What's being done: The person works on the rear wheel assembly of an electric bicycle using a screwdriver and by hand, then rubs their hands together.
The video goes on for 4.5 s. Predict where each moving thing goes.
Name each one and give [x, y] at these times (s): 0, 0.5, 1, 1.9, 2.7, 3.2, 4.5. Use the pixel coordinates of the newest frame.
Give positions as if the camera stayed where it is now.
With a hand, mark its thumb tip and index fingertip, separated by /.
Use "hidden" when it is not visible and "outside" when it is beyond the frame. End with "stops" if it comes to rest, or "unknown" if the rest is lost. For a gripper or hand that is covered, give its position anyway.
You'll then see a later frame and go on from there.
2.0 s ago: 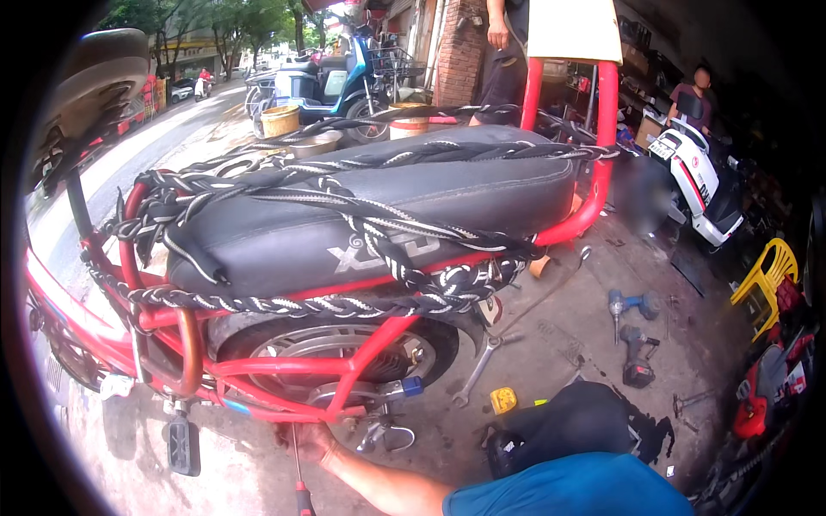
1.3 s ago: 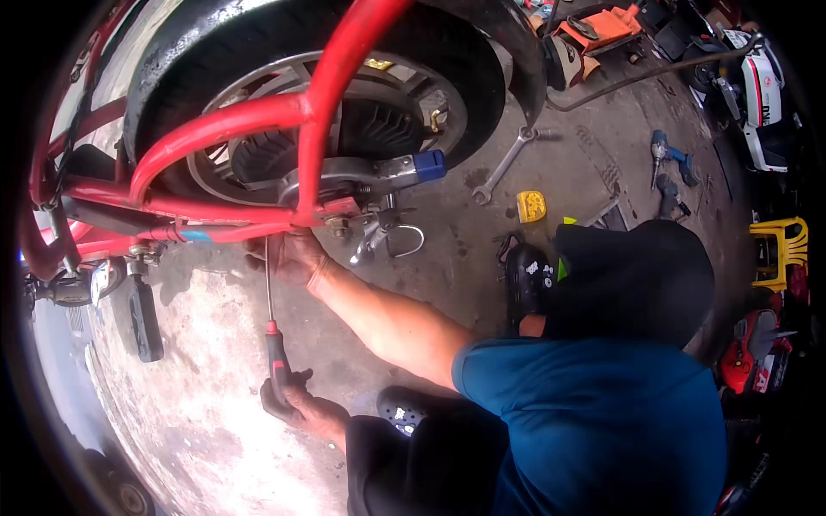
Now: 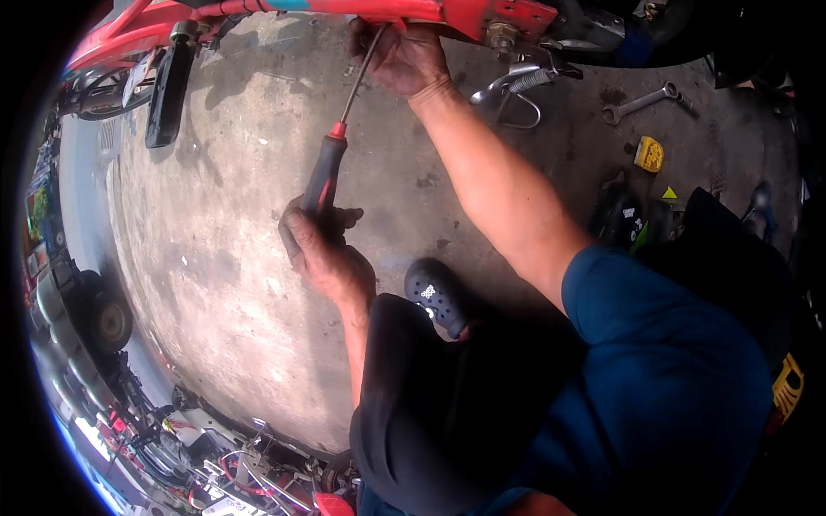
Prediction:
red and black screwdriver: [338, 133] [333, 136] [355, 141] [349, 139] [351, 142] [363, 137] [355, 138]
left hand: [315, 213]/[308, 201] [319, 215]/[304, 206] [327, 212]/[319, 205] [306, 217]/[309, 202] [331, 204]/[333, 192] [327, 204]/[335, 193] [324, 211]/[322, 200]
right hand: [407, 9]/[368, 2] [409, 6]/[360, 3] [414, 16]/[371, 12] [414, 17]/[375, 10] [413, 16]/[378, 10] [415, 16]/[380, 8] [424, 12]/[376, 7]

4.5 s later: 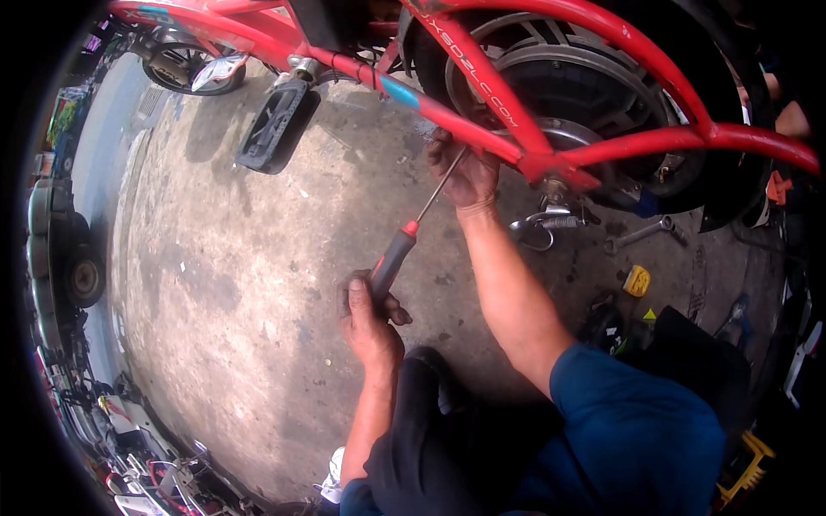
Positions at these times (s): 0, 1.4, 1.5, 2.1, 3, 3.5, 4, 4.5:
small steel wrench: hidden hidden hidden hidden [500, 282] [498, 277] [464, 188] [467, 167]
left hand: [370, 283]/[364, 271] [375, 274]/[381, 268] [373, 274]/[378, 266] [365, 282]/[378, 275] [354, 262]/[374, 260] [354, 262]/[378, 259] [349, 264]/[370, 262] [364, 270]/[370, 266]
right hand: [493, 135]/[457, 117] [490, 137]/[461, 117] [489, 138]/[459, 117] [489, 136]/[459, 118] [506, 266]/[512, 257] [500, 269]/[503, 257] [470, 185]/[460, 183] [488, 156]/[477, 150]

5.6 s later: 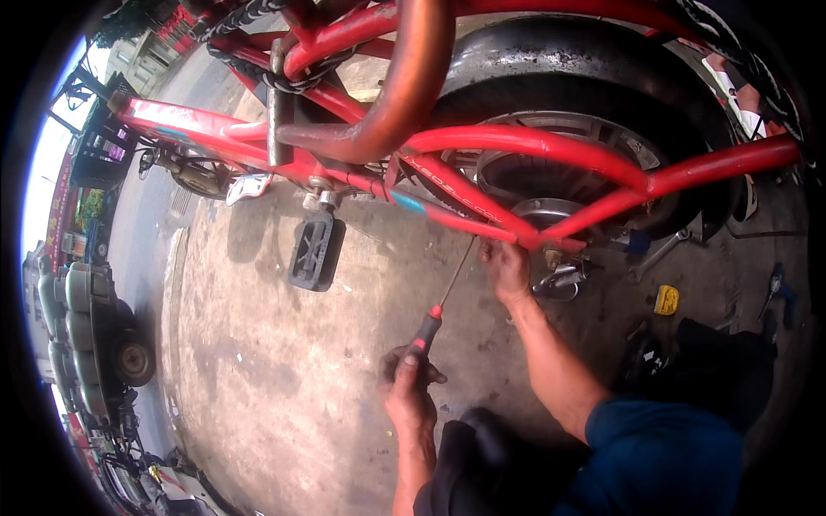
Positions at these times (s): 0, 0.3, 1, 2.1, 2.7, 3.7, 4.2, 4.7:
left hand: [411, 356]/[416, 350] [415, 357]/[414, 352] [423, 351]/[418, 344] [434, 352]/[423, 343] [428, 353]/[423, 347] [417, 351]/[414, 346] [414, 350]/[413, 343] [422, 351]/[416, 345]
right hand: [506, 231]/[491, 227] [509, 228]/[499, 224] [507, 217]/[501, 208] [508, 211]/[498, 206] [505, 213]/[506, 211] [504, 221]/[499, 217] [505, 219]/[499, 211] [500, 220]/[497, 209]

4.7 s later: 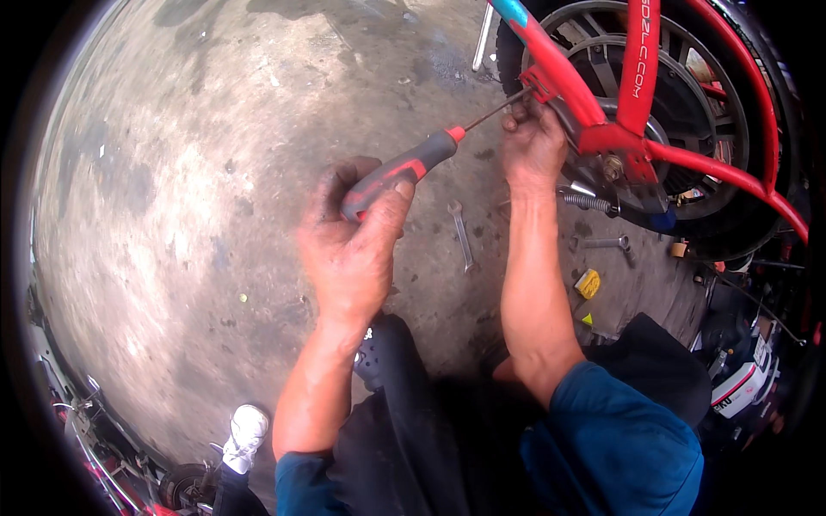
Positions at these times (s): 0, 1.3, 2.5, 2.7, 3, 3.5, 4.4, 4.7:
red and black screwdriver: [449, 138] [444, 137] [451, 147] [446, 147] [438, 149] stops
left hand: [401, 184]/[380, 173] [405, 187]/[382, 164] [410, 212]/[393, 176] [404, 214]/[389, 180] [402, 221]/[391, 174] [411, 188]/[397, 156] [418, 194]/[412, 168] [415, 194]/[409, 166]
right hand: [543, 101]/[543, 90] [556, 105]/[547, 91] [543, 117]/[535, 103] [537, 104]/[537, 95] [542, 101]/[533, 93] [546, 103]/[531, 95] [548, 115]/[527, 97] [550, 120]/[533, 96]

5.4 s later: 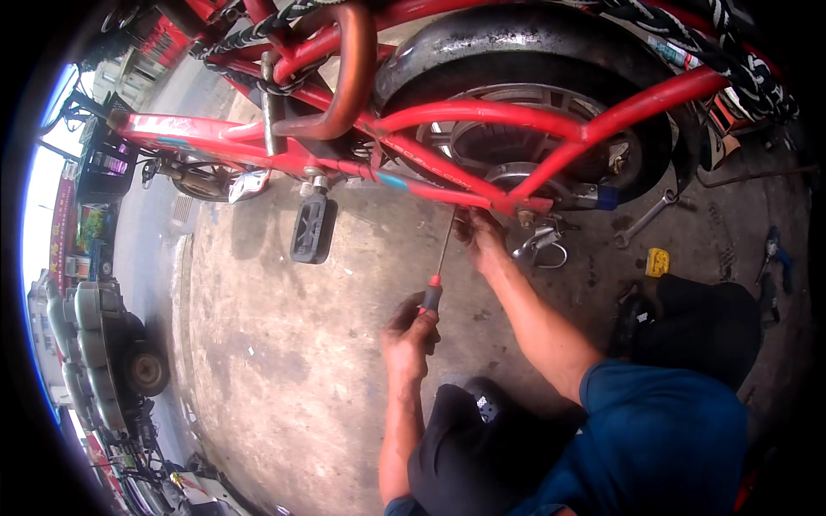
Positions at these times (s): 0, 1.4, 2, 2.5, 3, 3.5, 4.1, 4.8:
red and black screwdriver: hidden [437, 285] [436, 282] [436, 283] [422, 280] [419, 278] [428, 276] [440, 282]
right hand: [471, 210]/[467, 204] [469, 186]/[451, 190] [468, 190]/[451, 190] [470, 190]/[455, 191] [470, 188]/[455, 188] [474, 193]/[459, 194] [471, 195]/[459, 196] [460, 193]/[450, 194]

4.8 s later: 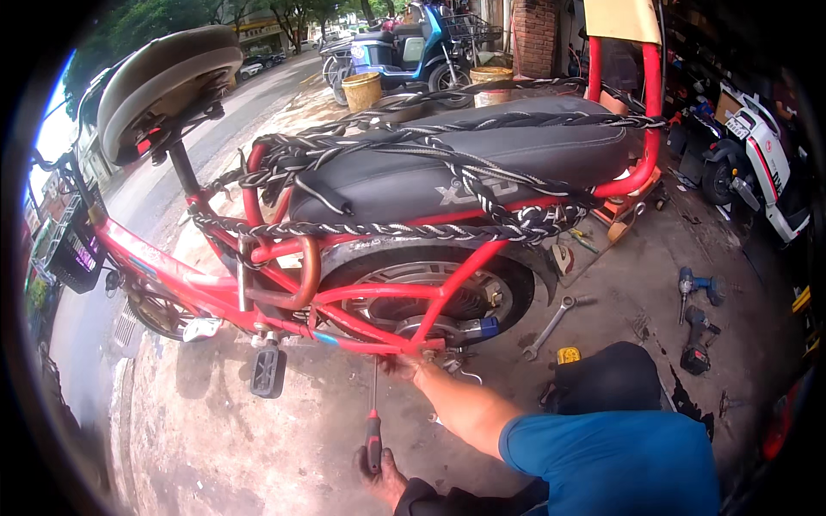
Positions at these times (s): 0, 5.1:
left hand: [385, 452]/[361, 451] [381, 438]/[377, 427]

